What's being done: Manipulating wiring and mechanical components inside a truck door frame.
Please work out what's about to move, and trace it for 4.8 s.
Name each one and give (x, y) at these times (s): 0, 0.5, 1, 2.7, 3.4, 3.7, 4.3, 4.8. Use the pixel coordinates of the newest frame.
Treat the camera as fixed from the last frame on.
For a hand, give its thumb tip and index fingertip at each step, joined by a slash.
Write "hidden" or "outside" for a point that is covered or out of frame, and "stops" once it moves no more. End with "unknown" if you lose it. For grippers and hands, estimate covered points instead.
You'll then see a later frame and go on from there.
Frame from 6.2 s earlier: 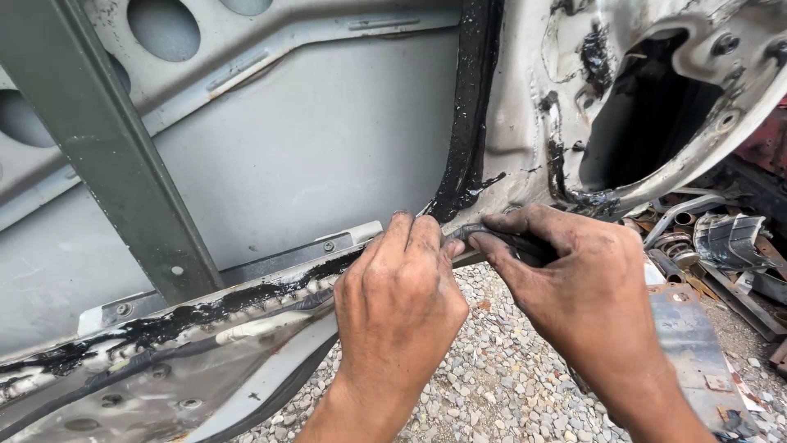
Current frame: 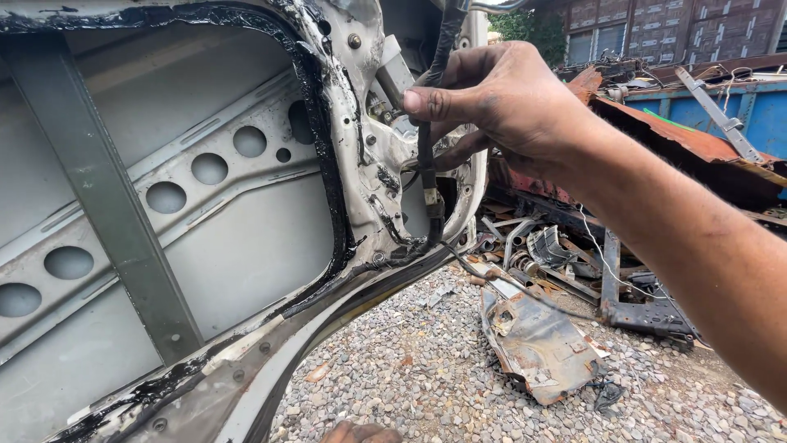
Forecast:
black wiring harness with connectors: (428, 178) (407, 198) (395, 210) (389, 149) (394, 87) (403, 98) (384, 107) (375, 105)
right hand: (412, 104)/(420, 102) (423, 96)/(426, 110) (397, 120)/(399, 121) (371, 85)/(378, 52) outside outside outside (458, 61)/(442, 16)

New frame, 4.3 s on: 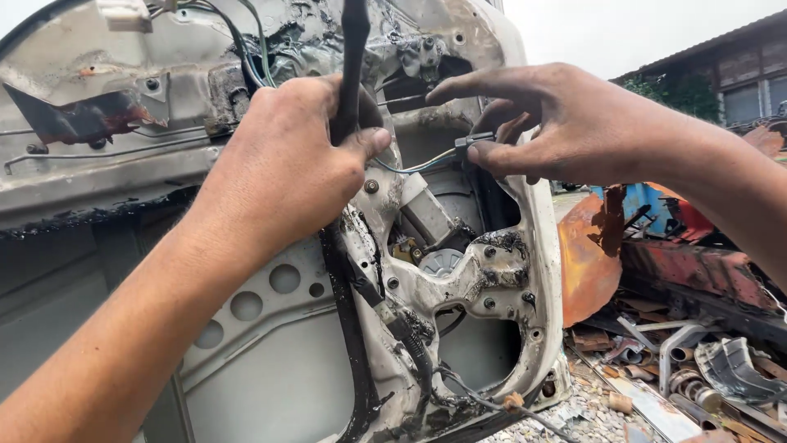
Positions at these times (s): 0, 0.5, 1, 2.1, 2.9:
black wiring harness with connectors: (366, 289) (356, 289) (411, 256) (409, 294) (410, 314)
left hand: (378, 136)/(367, 137) (373, 168)/(368, 136) (421, 127)/(428, 103) (366, 142)/(343, 132) (351, 153)/(322, 135)
right hand: (474, 158)/(453, 102) (454, 227)/(437, 180) (469, 205)/(478, 164) (514, 223)/(487, 201) (495, 220)/(475, 220)

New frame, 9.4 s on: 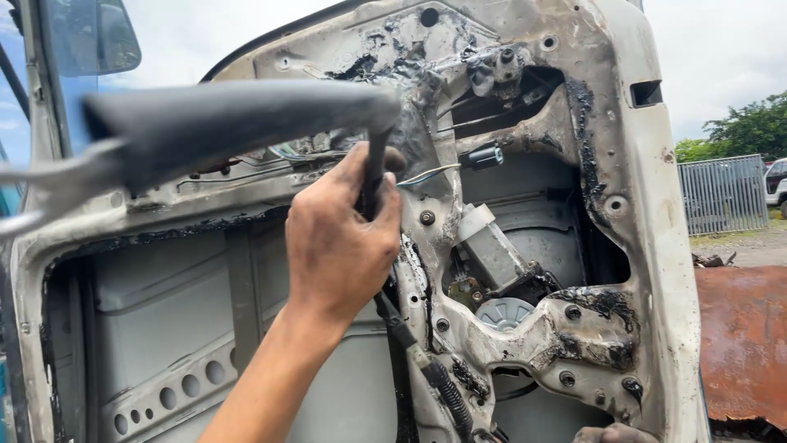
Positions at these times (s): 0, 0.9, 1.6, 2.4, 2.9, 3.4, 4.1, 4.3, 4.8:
black wiring harness with connectors: (387, 314) (356, 301) (357, 184) (372, 221) (404, 213) (383, 217) (390, 222) (396, 221) (393, 213)
left hand: (390, 177)/(393, 161) (358, 171)/(350, 154) (359, 221)/(303, 166) (265, 220)/(245, 144) (252, 161)/(269, 127) (237, 137)/(223, 107) (232, 144)/(237, 137) (229, 145)/(236, 134) (226, 117)/(229, 109)

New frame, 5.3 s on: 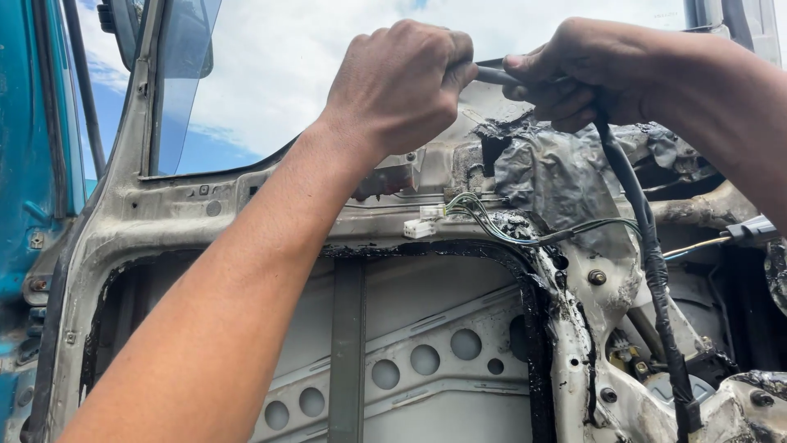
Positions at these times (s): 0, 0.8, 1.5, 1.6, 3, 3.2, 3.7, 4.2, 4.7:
black wiring harness with connectors: (655, 271) (631, 265) (617, 263) (608, 268) (602, 248) (601, 250) (599, 252) (607, 254) (609, 255)
left hand: (468, 57)/(459, 70) (453, 44)/(450, 84) (428, 72)/(436, 110) (412, 97)/(413, 117) (417, 128)/(414, 143) (418, 127)/(415, 141) (416, 127)/(414, 143) (417, 124)/(415, 139) (414, 117)/(412, 133)
right hand: (507, 53)/(530, 89) (494, 63)/(490, 55) (468, 80)/(463, 72) (476, 86)/(474, 80) (464, 96)/(461, 88) (465, 98)/(463, 89) (462, 102)/(463, 90) (464, 101)/(469, 88) (461, 92)/(461, 87)

